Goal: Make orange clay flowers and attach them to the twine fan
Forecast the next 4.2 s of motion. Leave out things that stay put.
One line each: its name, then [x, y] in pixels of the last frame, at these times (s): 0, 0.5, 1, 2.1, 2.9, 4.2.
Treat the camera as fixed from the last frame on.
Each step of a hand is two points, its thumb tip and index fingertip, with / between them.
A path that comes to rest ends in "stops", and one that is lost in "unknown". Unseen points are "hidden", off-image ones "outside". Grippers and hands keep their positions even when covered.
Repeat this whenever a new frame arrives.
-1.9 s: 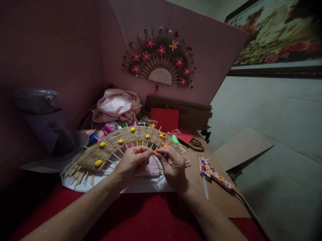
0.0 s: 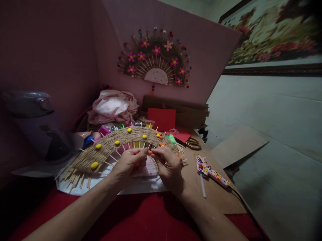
small orange clay petal: [150, 153] [152, 150] [156, 134] stops
left hand: [149, 150]/[145, 160] [153, 152]/[151, 150] [154, 134]/[153, 135] [157, 133]/[155, 134] [152, 136]/[155, 135] [153, 135]/[154, 134]
right hand: [154, 156]/[149, 154] [178, 131]/[174, 138] [170, 132]/[167, 135] [167, 135]/[166, 138] stops

